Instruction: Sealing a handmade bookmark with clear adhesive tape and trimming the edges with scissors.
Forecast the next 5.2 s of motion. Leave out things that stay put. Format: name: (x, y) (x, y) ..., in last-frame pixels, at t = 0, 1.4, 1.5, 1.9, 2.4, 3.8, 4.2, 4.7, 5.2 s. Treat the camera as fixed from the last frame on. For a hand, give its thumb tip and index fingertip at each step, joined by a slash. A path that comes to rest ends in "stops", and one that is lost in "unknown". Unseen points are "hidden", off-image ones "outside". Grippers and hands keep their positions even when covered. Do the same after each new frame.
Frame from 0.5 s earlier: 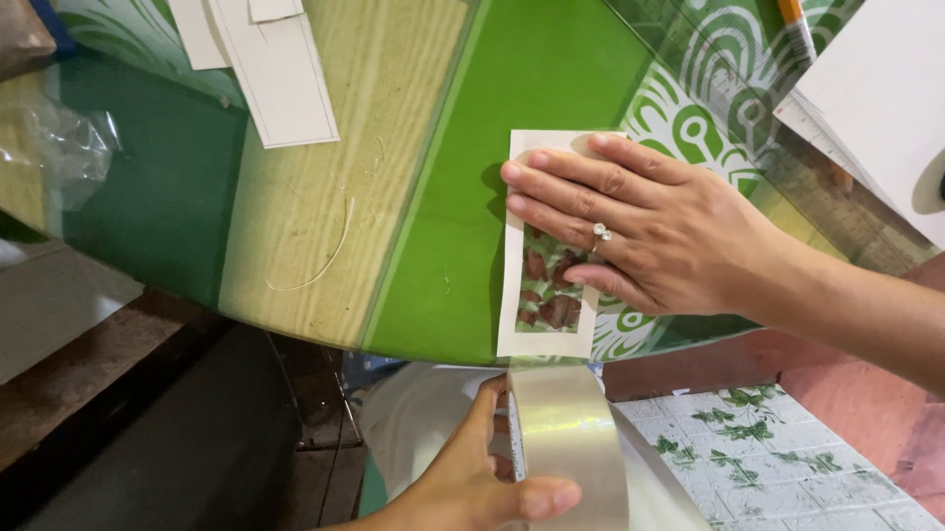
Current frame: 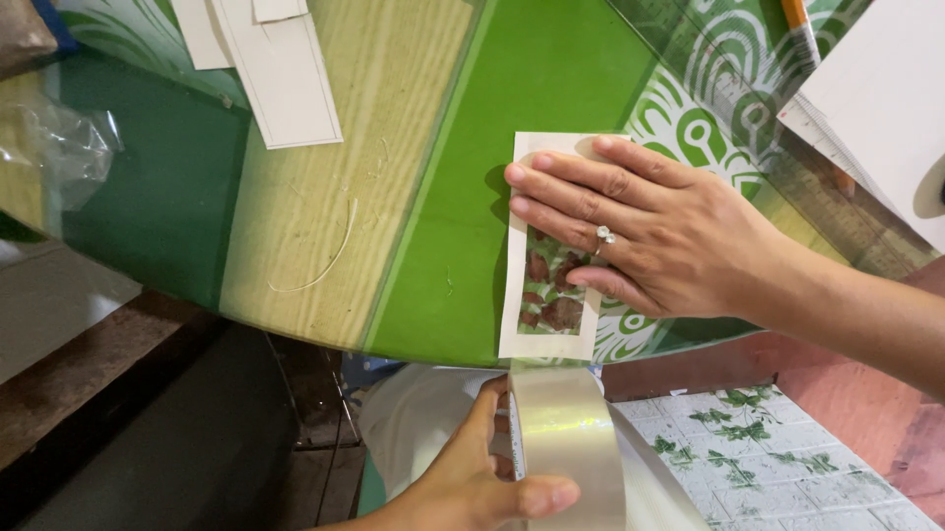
white-framed bookmark with dried petals: (555, 249) (555, 249) (555, 249) (555, 249) (555, 249) (555, 249) (555, 249) (555, 249) (573, 275)
roll of clear adhesive tape: (567, 454) (564, 458) (564, 457) (565, 457) (565, 455) (560, 454) (557, 452) (559, 453) (556, 479)
left hand: (554, 489)/(550, 385) (544, 466)/(540, 398) (546, 466)/(542, 398) (547, 468)/(544, 397) (547, 465)/(545, 397) (543, 469)/(547, 388) (544, 463)/(544, 377) (550, 478)/(541, 371) (546, 520)/(543, 376)

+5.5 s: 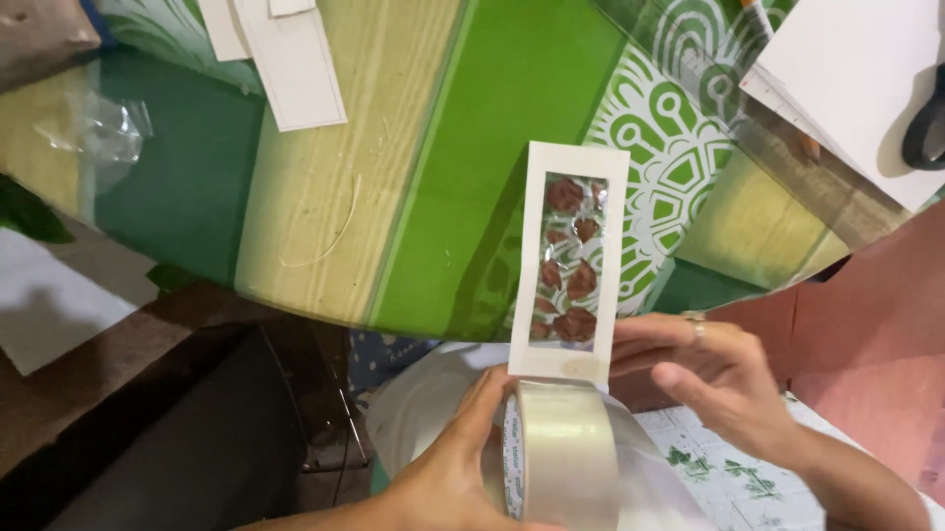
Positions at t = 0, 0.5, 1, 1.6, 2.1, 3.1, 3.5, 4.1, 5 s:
white-framed bookmark with dried petals: (570, 260) (587, 286) (588, 244) (516, 99) (452, 205) (460, 332) (453, 341) (371, 337) (395, 331)
roll of clear adhesive tape: (561, 469) (561, 493) (587, 486) (627, 302) (673, 236) (730, 278) (721, 278) (653, 224) (652, 235)
left hand: (552, 528)/(548, 371) outside/(555, 376) outside/(568, 344) (463, 279)/(488, 127) (488, 312)/(376, 215) (587, 313)/(575, 311) (565, 312)/(570, 320) (491, 301)/(471, 324) (516, 306)/(497, 318)
right hand: (651, 376)/(615, 332) (643, 341)/(615, 317) (724, 342)/(689, 328) (635, 403)/(652, 372) (748, 312)/(693, 293) (844, 310)/(770, 274) (817, 321)/(746, 273) (696, 315)/(667, 305) unknown

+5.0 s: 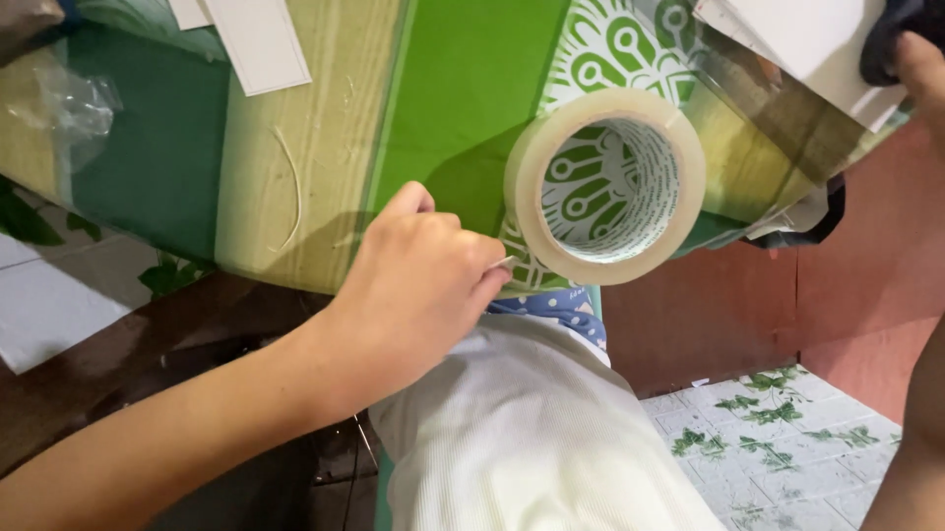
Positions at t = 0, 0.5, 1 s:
white-framed bookmark with dried petals: (387, 299) (379, 281) (417, 305)
left hand: (499, 268)/(483, 282) (490, 253)/(478, 257) (500, 270)/(492, 271)

